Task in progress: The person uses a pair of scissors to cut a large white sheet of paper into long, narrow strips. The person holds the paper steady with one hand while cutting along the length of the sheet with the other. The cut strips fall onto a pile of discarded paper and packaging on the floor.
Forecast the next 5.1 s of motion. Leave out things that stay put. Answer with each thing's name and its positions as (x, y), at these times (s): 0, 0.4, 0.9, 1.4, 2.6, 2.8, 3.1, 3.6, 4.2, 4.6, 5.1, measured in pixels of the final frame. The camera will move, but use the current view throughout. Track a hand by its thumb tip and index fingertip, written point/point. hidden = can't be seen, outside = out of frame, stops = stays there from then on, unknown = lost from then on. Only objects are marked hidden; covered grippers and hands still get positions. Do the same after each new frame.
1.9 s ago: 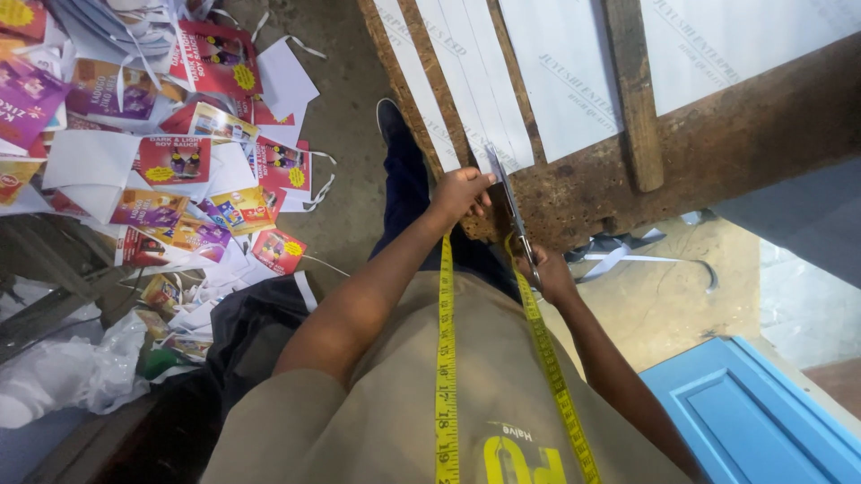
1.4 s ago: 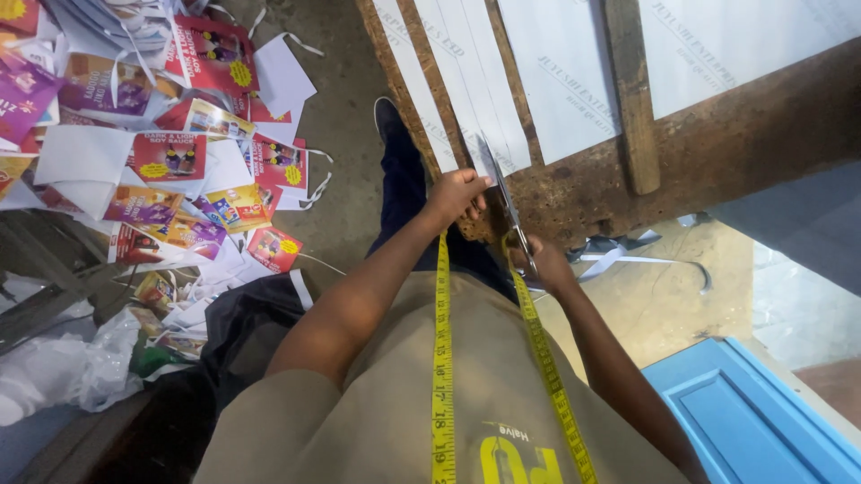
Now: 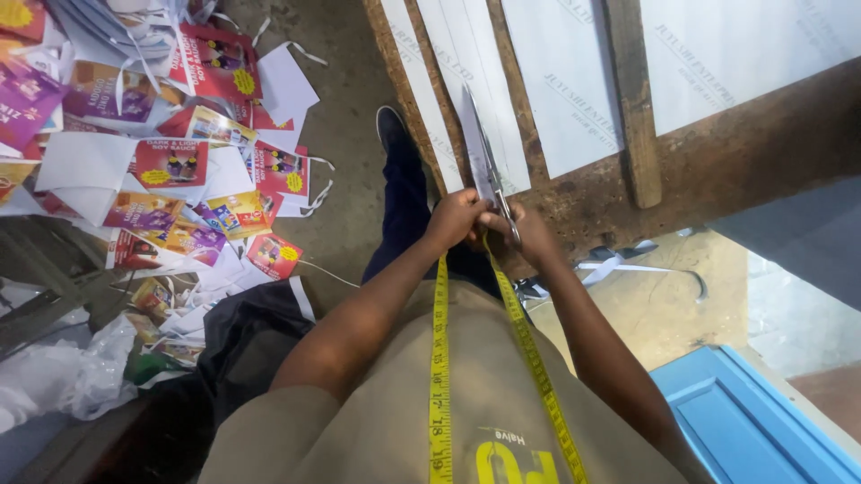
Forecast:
large metal scissors: (494, 175) (488, 163) (481, 139) (471, 111) (458, 71) (452, 46) (449, 41) outside outside outside outside
white paper sheet with ruled strips: (471, 91) (470, 87) (468, 79) (463, 69) (449, 67) (448, 64) (449, 61) (444, 42) (451, 63) stops
right hand: (478, 220)/(500, 225) (476, 211)/(491, 219) (466, 183)/(489, 193) (452, 156)/(482, 168) (436, 121)/(466, 130) (432, 92)/(462, 104) (430, 96)/(457, 108) (422, 58)/(453, 69) (404, 11)/(437, 28) (398, 3)/(433, 21) outside

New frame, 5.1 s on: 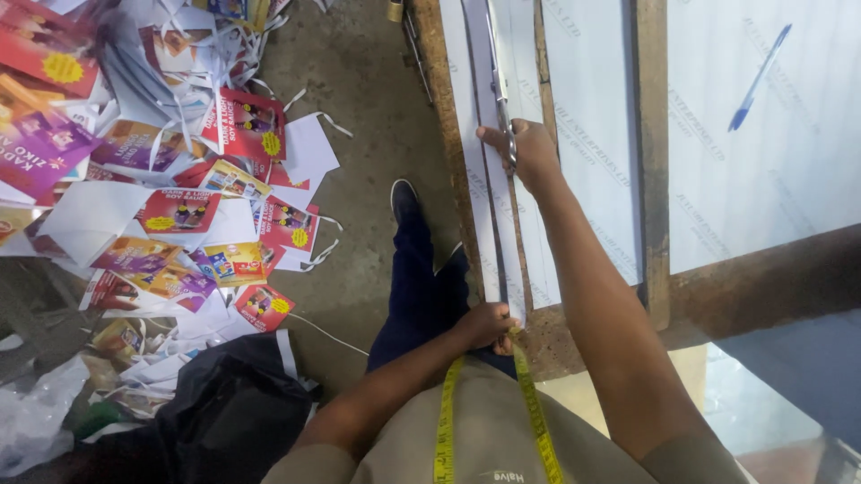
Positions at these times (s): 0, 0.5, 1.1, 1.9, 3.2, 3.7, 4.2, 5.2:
large metal scissors: (500, 91) (498, 61) (493, 42) outside outside outside (578, 354) (569, 353)
white paper sheet with ruled strips: (498, 181) (497, 172) (493, 162) (494, 140) (495, 121) (498, 140) (505, 217) (542, 255)
left hand: (521, 323)/(509, 328) (519, 324)/(510, 328) (523, 324)/(502, 332) (526, 326)/(510, 337) (522, 330)/(512, 339) (513, 326)/(510, 335) (517, 322)/(508, 331) (545, 309)/(539, 306)
right hand: (480, 132)/(503, 148) (472, 102)/(494, 118) (465, 82)/(493, 105) (465, 28)/(487, 50) outside/(482, 5) outside/(482, 15) (574, 396)/(580, 402) (556, 389)/(568, 392)

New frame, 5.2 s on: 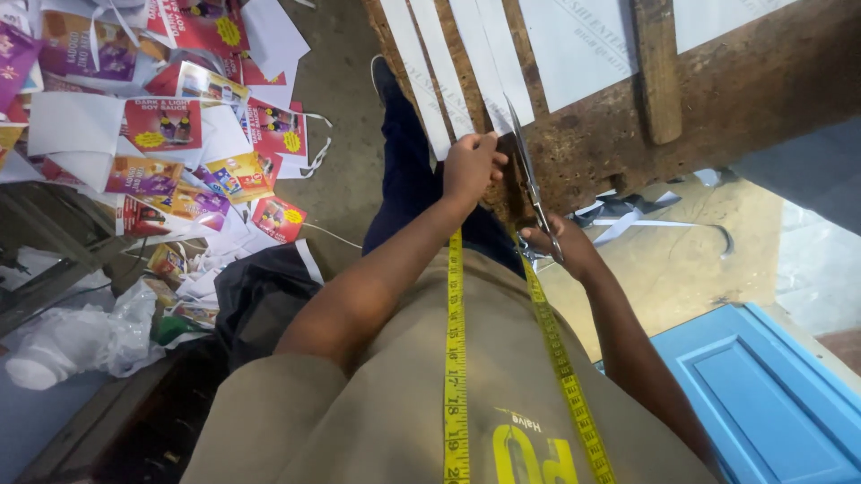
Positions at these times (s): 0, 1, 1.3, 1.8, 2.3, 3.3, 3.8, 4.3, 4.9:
large metal scissors: (531, 188) (527, 185) (525, 188) (507, 179) (502, 174) (491, 132) (488, 117) (481, 98) (475, 62)
white paper sheet with ruled strips: (484, 65) (483, 66) (482, 66) (456, 67) (454, 67) (449, 49) (449, 44) (447, 41) (443, 37)
left hand: (494, 135)/(495, 139) (502, 133)/(502, 142) (501, 133)/(503, 147) (485, 144)/(485, 156) (481, 144)/(481, 158) (480, 147)/(481, 155) stops
right hand: (515, 231)/(534, 236) (513, 229)/(533, 236) (518, 233)/(535, 241) (511, 221)/(514, 220) (501, 225)/(506, 223) (480, 183)/(496, 185) (475, 179)/(492, 183) (476, 154)/(481, 159) (467, 126)/(487, 134)

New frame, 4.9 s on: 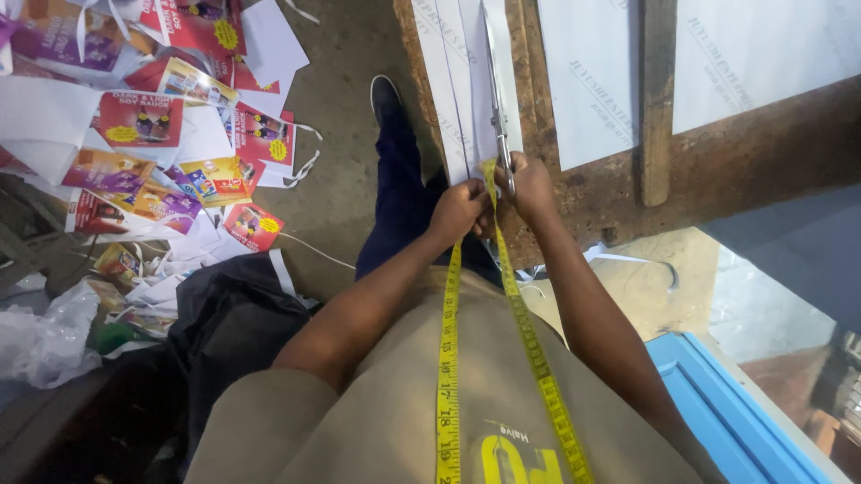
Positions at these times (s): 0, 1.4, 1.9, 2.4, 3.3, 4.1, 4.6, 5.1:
large metal scissors: (498, 114) (492, 45) (486, 7) outside outside outside outside outside
white paper sheet with ruled strips: (471, 87) (465, 65) (464, 47) (467, 70) (466, 45) (463, 11) (462, 0) outside
left hand: (490, 195)/(492, 199) (495, 199)/(491, 210) (487, 200)/(481, 203) (492, 201)/(480, 208) (494, 203)/(483, 214) (493, 197)/(480, 214) (495, 199)/(472, 212) (479, 46)/outside
right hand: (484, 170)/(501, 179) (473, 101)/(487, 112) (461, 64)/(485, 78) (455, 30)/(484, 45) outside outside outside outside

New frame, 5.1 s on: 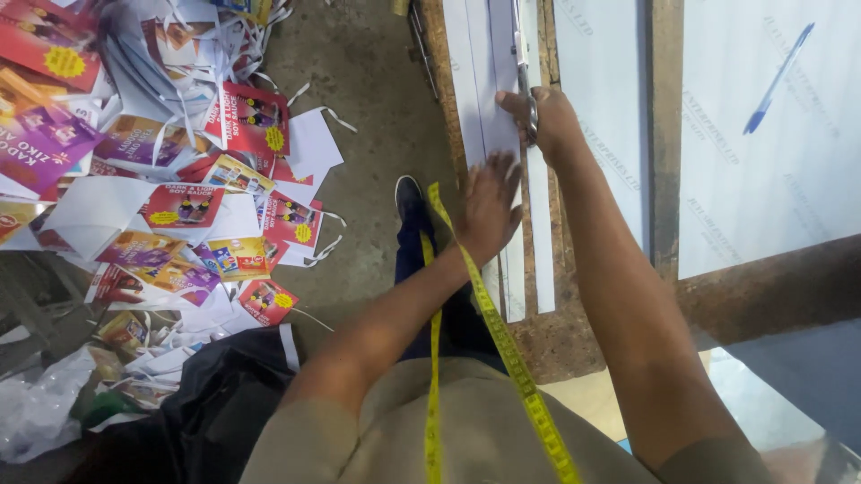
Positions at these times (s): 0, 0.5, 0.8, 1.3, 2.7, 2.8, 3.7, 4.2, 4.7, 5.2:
large metal scissors: (522, 65) (518, 69) (521, 29) (517, 22) outside outside outside outside outside outside
white paper sheet with ruled strips: (498, 137) (495, 149) (491, 137) (489, 138) (484, 110) (484, 102) (498, 89) (493, 84) stops
left hand: (521, 205)/(519, 164) (537, 229)/(544, 194) (540, 229)/(548, 195) (539, 227)/(548, 193) (538, 228)/(545, 195) (537, 230)/(545, 196) (537, 238)/(547, 198) (434, 59)/(434, 65) outside outside
right hand: (495, 96)/(516, 119) (498, 109)/(514, 122) (497, 75)/(516, 89) (496, 76)/(515, 90) outside/(502, 6) outside outside/(514, 3) outside/(516, 19) outside/(515, 17) outside/(536, 27)

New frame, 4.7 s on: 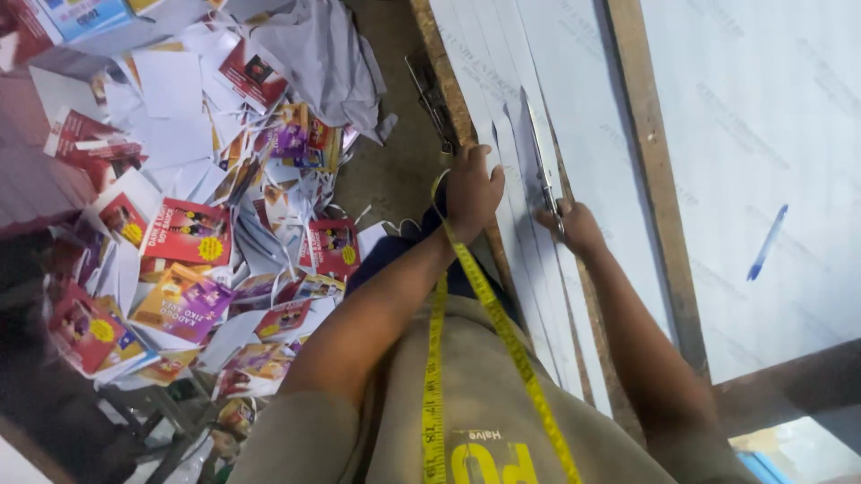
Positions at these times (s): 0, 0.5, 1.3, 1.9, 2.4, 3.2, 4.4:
large metal scissors: (546, 175) (554, 196) (510, 173) (508, 168) (501, 148) (489, 108) (470, 54)
white paper sheet with ruled strips: (531, 215) (531, 215) (504, 180) (507, 177) (505, 168) (505, 159) (504, 116)
left hand: (496, 164)/(487, 147) (483, 142)/(481, 141) (488, 154)/(485, 162) (486, 148)/(484, 158) (486, 154)/(482, 164) stops
right hand: (533, 212)/(551, 227) (556, 238)/(570, 250) (501, 210)/(517, 218) (502, 206)/(517, 216) (488, 183)/(506, 196) (476, 150)/(498, 164) (454, 96)/(481, 111)

